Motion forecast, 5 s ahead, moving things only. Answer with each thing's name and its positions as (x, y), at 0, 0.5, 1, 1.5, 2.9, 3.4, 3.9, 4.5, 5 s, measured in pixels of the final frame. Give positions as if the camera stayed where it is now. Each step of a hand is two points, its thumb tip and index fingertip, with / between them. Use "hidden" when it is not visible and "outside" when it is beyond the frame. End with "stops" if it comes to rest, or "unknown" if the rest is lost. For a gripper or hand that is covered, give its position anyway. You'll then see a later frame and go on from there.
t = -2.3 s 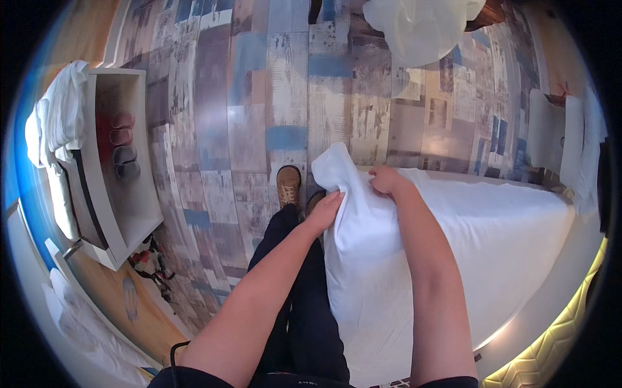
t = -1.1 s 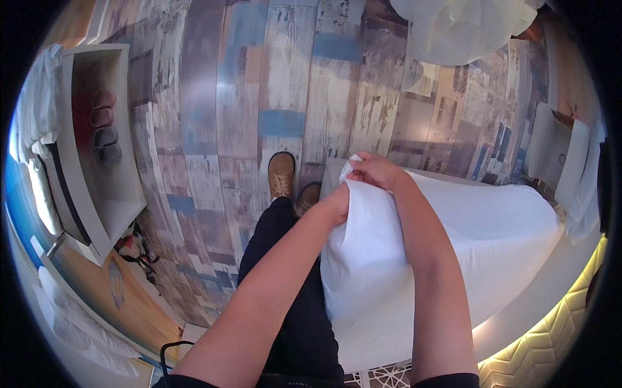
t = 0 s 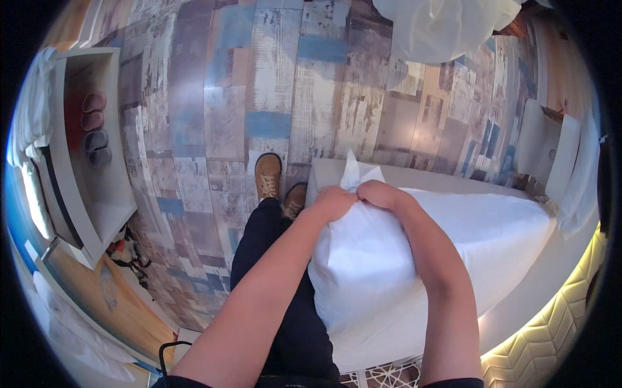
white bed sheet: (408, 267) (400, 271) (404, 274) (429, 281) (410, 305) stops
left hand: (352, 200)/(348, 200) (344, 195)/(339, 196) (347, 192)/(344, 195) (351, 195)/(343, 188) (298, 302)/(290, 286) (149, 309)/(150, 297) (105, 258)/(110, 251) (63, 249)/(67, 242) (73, 255)/(76, 248)
right hand: (359, 197)/(359, 200) (347, 181)/(347, 178) (349, 190)/(352, 193) (404, 234)/(421, 209) (315, 304)/(317, 289) (321, 296)/(318, 286) (225, 240)/(228, 234) (49, 189)/(51, 179) (41, 167)/(46, 147)

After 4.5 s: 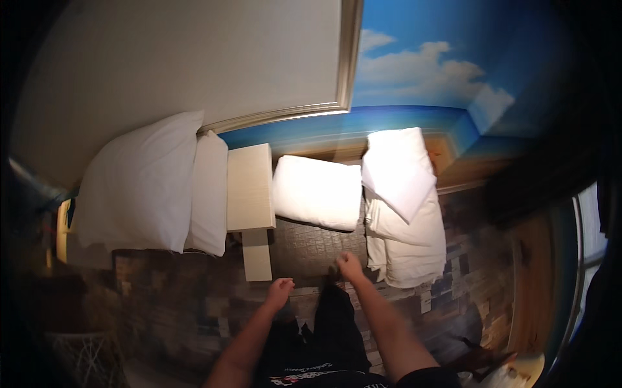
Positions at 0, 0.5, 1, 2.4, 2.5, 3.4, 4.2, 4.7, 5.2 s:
white duvet cover: (317, 192) (319, 190) (300, 258) hidden hidden hidden outside outside outside
left hand: (290, 283)/(292, 281) (290, 303)/(294, 303) (282, 335)/(285, 331) outside unknown
right hand: (337, 259)/(341, 255) (343, 211)/(355, 211) (316, 257)/(317, 245) outside outside outside outside outside outside

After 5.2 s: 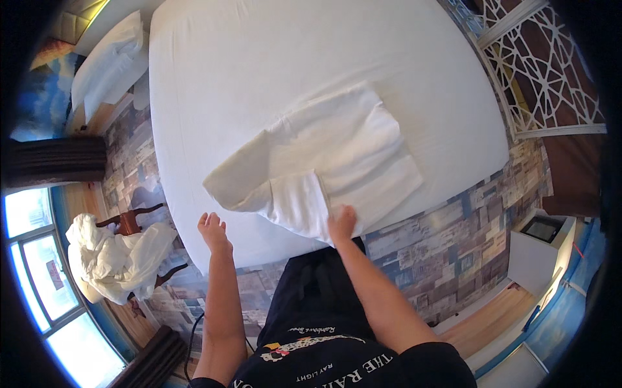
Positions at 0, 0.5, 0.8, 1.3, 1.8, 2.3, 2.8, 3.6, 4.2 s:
white duvet cover: (326, 165) (316, 166) (314, 168) (292, 170) (299, 171) (312, 169) (297, 179) (308, 172) (305, 173)
left hand: (212, 213)/(206, 214) (305, 222)/(290, 219) (263, 228)/(267, 224) (184, 208)/(199, 193) (202, 210)/(203, 207) (274, 175)/(275, 169) (161, 179)/(172, 163) (270, 219)/(275, 219) (299, 214)/(303, 216)
right hand: (329, 217)/(340, 207) (294, 233)/(295, 224) (317, 231)/(329, 217) (404, 148)/(401, 147) (401, 88)/(417, 102) (264, 153)/(280, 156) (319, 223)/(338, 195) (354, 204)/(359, 197) (360, 196)/(365, 194)

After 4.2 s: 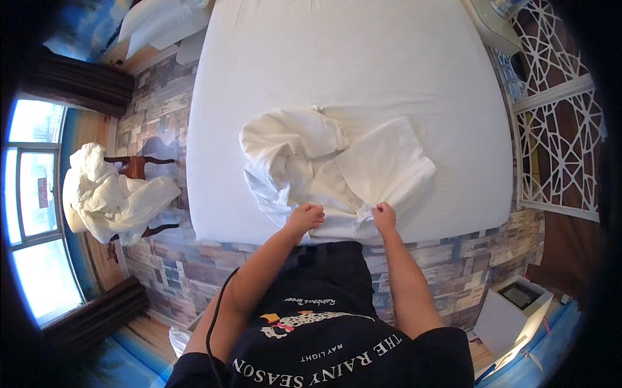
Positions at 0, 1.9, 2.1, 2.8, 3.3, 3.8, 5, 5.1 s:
white duvet cover: (332, 175) (375, 186) (370, 186) (379, 190) (371, 191) (374, 190) (423, 207) (442, 202)
left hand: (320, 208)/(321, 211) (408, 218)/(383, 205) (388, 225)/(373, 216) (400, 193)/(407, 193) (415, 213)/(409, 204) (360, 205)/(359, 201) (384, 188)/(381, 186) (412, 176)/(408, 172)
right hand: (371, 210)/(376, 209) (417, 227)/(417, 219) (431, 252)/(427, 243) (448, 269)/(443, 251) (447, 205)/(447, 205) (526, 202)/(522, 205) (527, 155)/(520, 146) (537, 149)/(529, 139)

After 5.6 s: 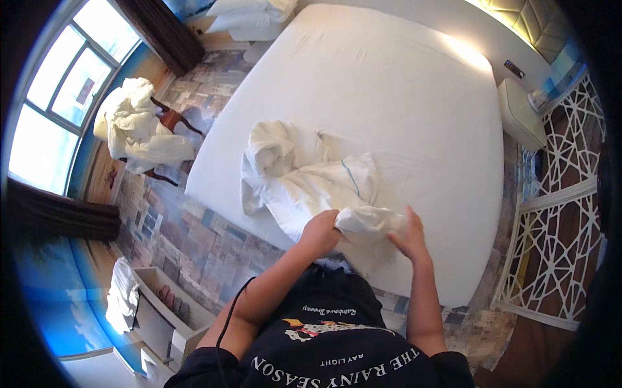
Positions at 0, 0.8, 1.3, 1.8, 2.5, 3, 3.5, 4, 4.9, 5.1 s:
white duvet cover: (316, 189) (303, 188) (295, 184) (300, 184) (299, 182) (330, 102) (361, 177) (362, 176) (378, 156) (374, 162)
left hand: (338, 226)/(339, 221) (258, 216)/(254, 213) (247, 205)/(247, 209) (282, 202)/(265, 198) (249, 172)/(253, 171) (307, 18)/(324, 19) (323, 227)/(317, 233) (286, 192)/(298, 194) (357, 199)/(368, 215) (347, 191)/(364, 205)
right hand: (392, 228)/(402, 211) (363, 222)/(364, 217) (392, 211)/(389, 204) (344, 256)/(357, 254) (283, 205)/(299, 207) (383, 170)/(380, 175) (383, 217)/(385, 214) (360, 254)/(372, 261) (349, 228)/(349, 224) (345, 242)/(340, 244)

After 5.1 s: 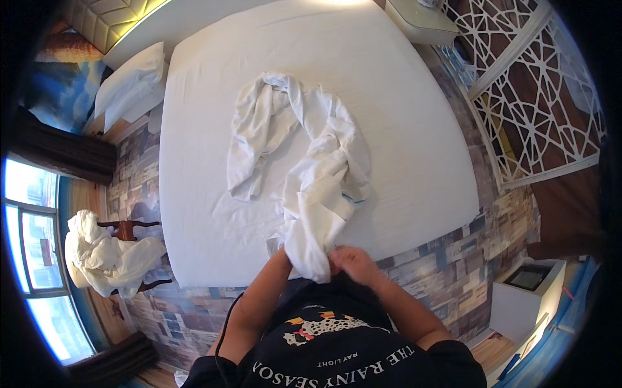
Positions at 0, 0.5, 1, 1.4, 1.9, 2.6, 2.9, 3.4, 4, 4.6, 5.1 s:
white duvet cover: (311, 165) (281, 181) (277, 184) (277, 180) (279, 188) (281, 181) (276, 179) (282, 190) (275, 187) (271, 190) (277, 197)
left hand: (305, 209)/(328, 209) (226, 261)/(241, 246) (250, 271)/(254, 275) (279, 211)/(273, 207) (201, 215)/(205, 218) (266, 187)/(257, 176) (238, 185)/(237, 187) (259, 256)/(250, 248) (276, 191)/(275, 196) (217, 240)/(226, 241) (296, 237)/(289, 235)
right hand: (334, 253)/(331, 255) (275, 198)/(269, 196) (311, 203)/(313, 192) (306, 190)/(311, 188) (443, 206)/(443, 213) (301, 180)/(305, 172) (329, 168)/(330, 166) (336, 238)/(342, 235) (314, 185)/(317, 186) (394, 186)/(390, 185) (320, 225)/(323, 211)

